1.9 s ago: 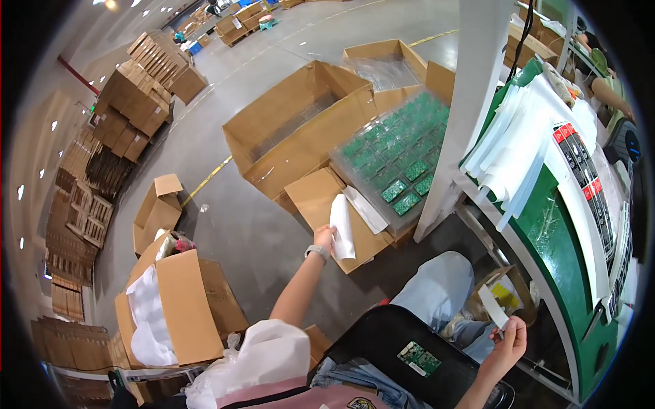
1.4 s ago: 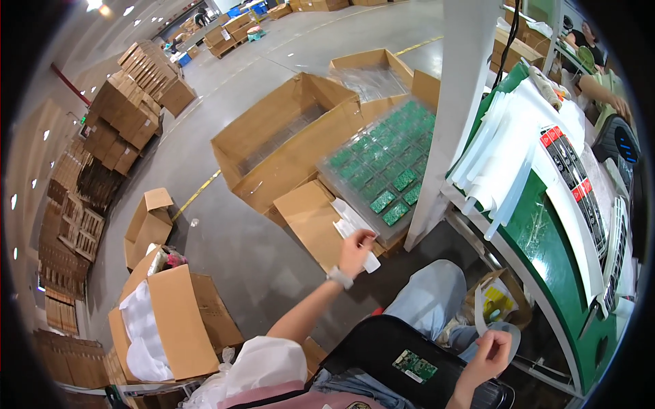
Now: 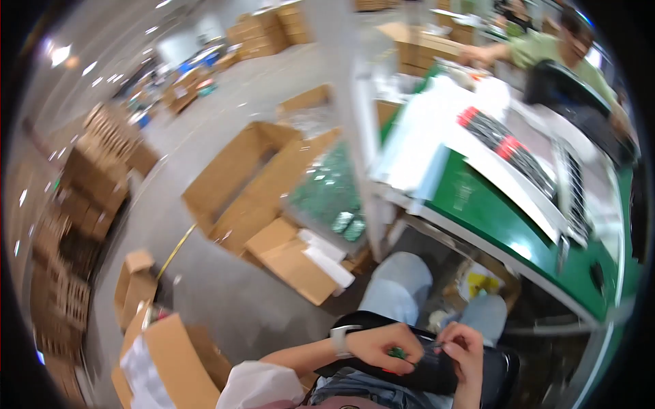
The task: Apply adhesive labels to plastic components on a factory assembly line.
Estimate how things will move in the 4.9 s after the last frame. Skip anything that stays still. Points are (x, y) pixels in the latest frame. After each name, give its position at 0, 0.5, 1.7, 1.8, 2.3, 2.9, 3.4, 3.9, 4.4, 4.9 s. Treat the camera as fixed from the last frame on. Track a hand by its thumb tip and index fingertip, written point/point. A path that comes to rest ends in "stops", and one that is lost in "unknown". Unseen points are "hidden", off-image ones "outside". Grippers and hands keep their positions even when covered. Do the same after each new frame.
black and red warning label: (432, 349) (413, 356) (468, 320) (464, 324) (441, 343) (403, 346) (396, 348) (395, 347) stops
black plastic panel with circuit board: (422, 368) (422, 368) (411, 363) (410, 365) (434, 342) (424, 353) (420, 359) stops
left hand: (411, 372)/(393, 361) (397, 371)/(386, 358) (381, 334)/(384, 317) (374, 331)/(379, 324) (388, 340)/(401, 315) (373, 337)/(365, 335) (366, 337)/(355, 333) (365, 338)/(354, 333) (364, 338)/(343, 323) (364, 337)/(341, 322)
right hand: (442, 347)/(442, 342) (422, 354)/(420, 345) (469, 348)/(480, 339) (469, 355)/(478, 348) (476, 360)/(477, 355) (434, 353)/(442, 356) (427, 354)/(435, 359) stops

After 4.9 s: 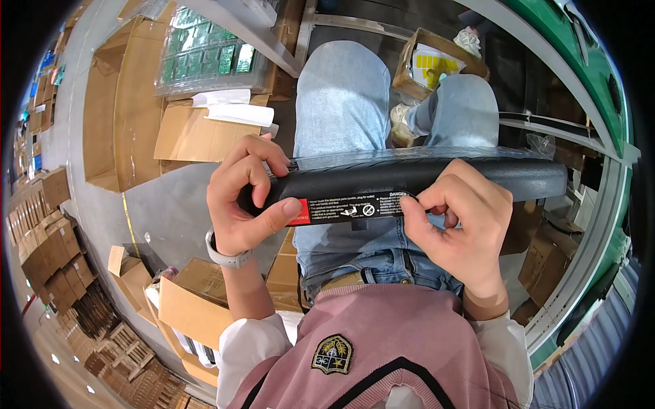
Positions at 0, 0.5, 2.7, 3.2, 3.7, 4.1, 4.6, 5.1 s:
black plastic panel with circuit board: hidden hidden hidden (607, 257) (469, 222) (380, 203) (395, 207) (383, 205)
left hand: (299, 208)/(252, 200) (294, 205)/(251, 201) (492, 158)/(483, 156) (589, 239)/(598, 188) (354, 215)/(399, 131) (295, 212)/(300, 148) (362, 171)/(352, 140) (350, 153)/(341, 140)
right hand: (412, 197)/(434, 208) (429, 185)/(463, 183) unknown

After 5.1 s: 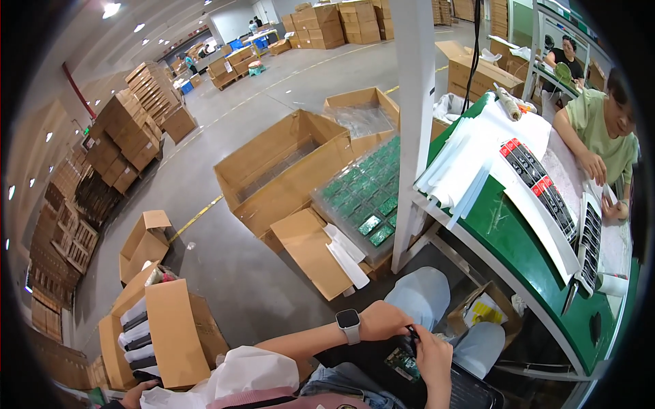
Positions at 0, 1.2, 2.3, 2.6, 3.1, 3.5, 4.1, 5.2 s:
black plastic panel with circuit board: (404, 370) (431, 374) (442, 380) (442, 380) (442, 380) (426, 375) (449, 356) (447, 355)
narrow sheet of warning labels: hidden (533, 231) (520, 289) (516, 284) (534, 223) (523, 202) (507, 201) (507, 201)
black and red warning label: hidden hidden (480, 311) (478, 307) (543, 294) (477, 322) (501, 338) (472, 364)
left hand: (406, 335)/(406, 326) (416, 321)/(426, 311) (504, 293)/(511, 288) (505, 289)/(510, 286) (531, 204)/(530, 217) (512, 240)/(514, 225) (398, 331)/(415, 317) (414, 337)/(424, 322)
right hand: (419, 343)/(420, 329) (549, 254)/(549, 255) (512, 300)/(522, 296) (510, 297)/(518, 289) (554, 322)/(558, 321) (463, 377)/(483, 352) (488, 383)/(501, 370) (491, 380)/(500, 373)

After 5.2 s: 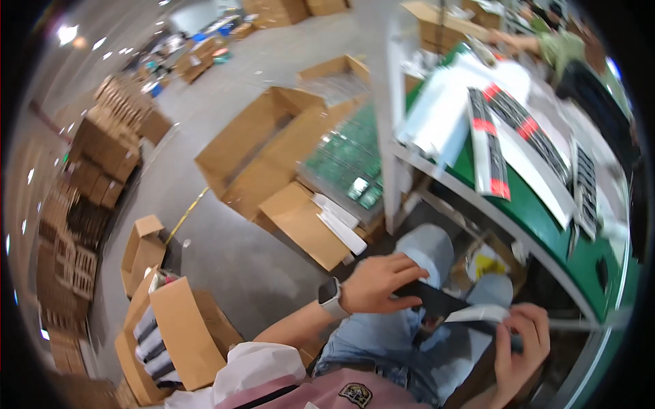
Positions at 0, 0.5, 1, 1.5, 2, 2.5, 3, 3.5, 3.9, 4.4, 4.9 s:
black plastic panel with circuit board: (450, 308) (460, 297) (445, 302) (436, 307) (432, 309) (431, 310) (431, 311) (431, 309) stops
black and red warning label: (479, 314) (435, 306) (417, 296) (409, 300) (406, 304) (404, 303) (404, 303) (403, 303) (406, 301) (410, 304) (409, 298)
left hand: (414, 293)/(422, 276) (400, 282)/(404, 277) (386, 285)/(379, 280) (381, 290)/(369, 284) (376, 293)/(364, 288) (377, 292)/(361, 275) (378, 291)/(360, 274) (378, 290)/(363, 274) (380, 288)/(364, 272) stops
right hand: (503, 328)/(510, 320) (476, 311)/(480, 312) (449, 307)/(456, 310) (439, 310)/(448, 318) (435, 315)/(445, 321) (435, 314)/(446, 319) (435, 314)/(445, 319) (433, 315)/(447, 318) (437, 312)/(447, 316) stops

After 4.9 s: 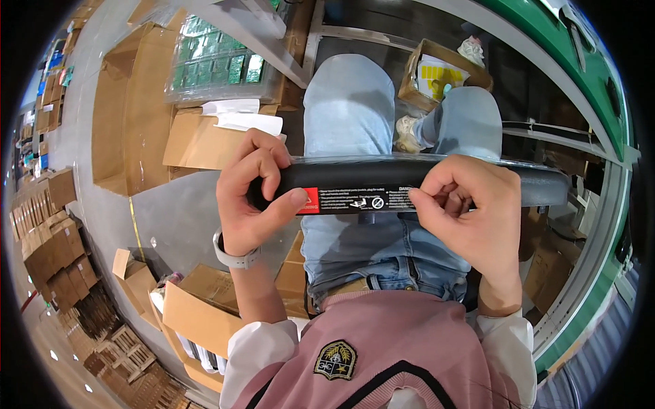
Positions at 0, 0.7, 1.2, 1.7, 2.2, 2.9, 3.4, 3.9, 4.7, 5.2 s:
black plastic panel with circuit board: (404, 182) (406, 185) (401, 184) (440, 178) (548, 274) (605, 267) hidden hidden hidden hidden
narrow sheet of warning labels: outside outside outside outside outside outside outside outside (441, 1) (449, 18)
black and red warning label: (356, 200) (354, 204) (356, 205) (348, 186) (409, 177) hidden hidden hidden hidden hidden
left hand: (304, 198)/(262, 195) (302, 201)/(260, 197) (303, 200)/(262, 198) (290, 184)/(259, 184) (201, 159)/(203, 165) (313, 144)/(313, 155) (369, 76)/(370, 71) outside (431, 33)/(433, 22) (451, 52)/(451, 43)
right hand: (418, 193)/(437, 199) (415, 199)/(435, 203) (425, 202)/(464, 197) (507, 197)/(492, 165) (569, 274)/(582, 260) (599, 290)/(600, 290) (474, 18)/outside (429, 107)/(425, 65) (455, 51)/(472, 22) (467, 56)/(482, 35)

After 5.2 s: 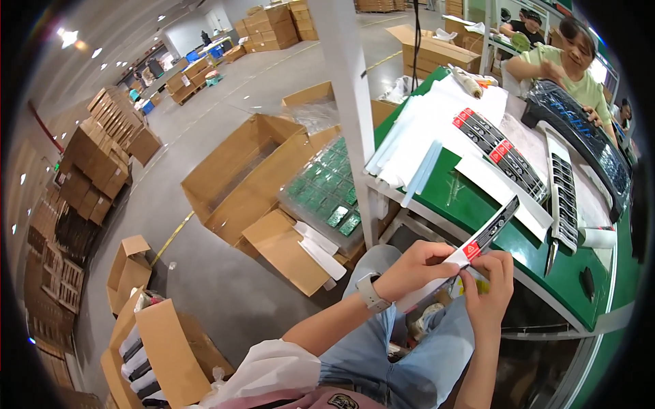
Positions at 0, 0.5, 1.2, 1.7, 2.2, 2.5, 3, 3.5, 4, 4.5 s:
narrow sheet of warning labels: (466, 254) (483, 204) (457, 160) stops
black and red warning label: (442, 286) (487, 260) (502, 288) (549, 270) (519, 272) (574, 364) hidden hidden hidden (474, 307)
black plastic panel with circuit board: hidden hidden hidden hidden hidden hidden hidden hidden outside (436, 347)
left hand: (458, 270)/(463, 265) (475, 209)/(481, 208) (450, 151)/(449, 141) (504, 275)/(507, 248) (480, 338)/(488, 326) (456, 340)/(457, 340) (446, 331)/(447, 331) outside/(548, 390) (404, 369)/(449, 365) (370, 335)/(382, 297)
right hand: (468, 273)/(476, 263) (500, 283)/(503, 281) (501, 328)/(524, 313) (506, 312)/(533, 294) (479, 332)/(526, 314) (526, 406)/(563, 399) unknown

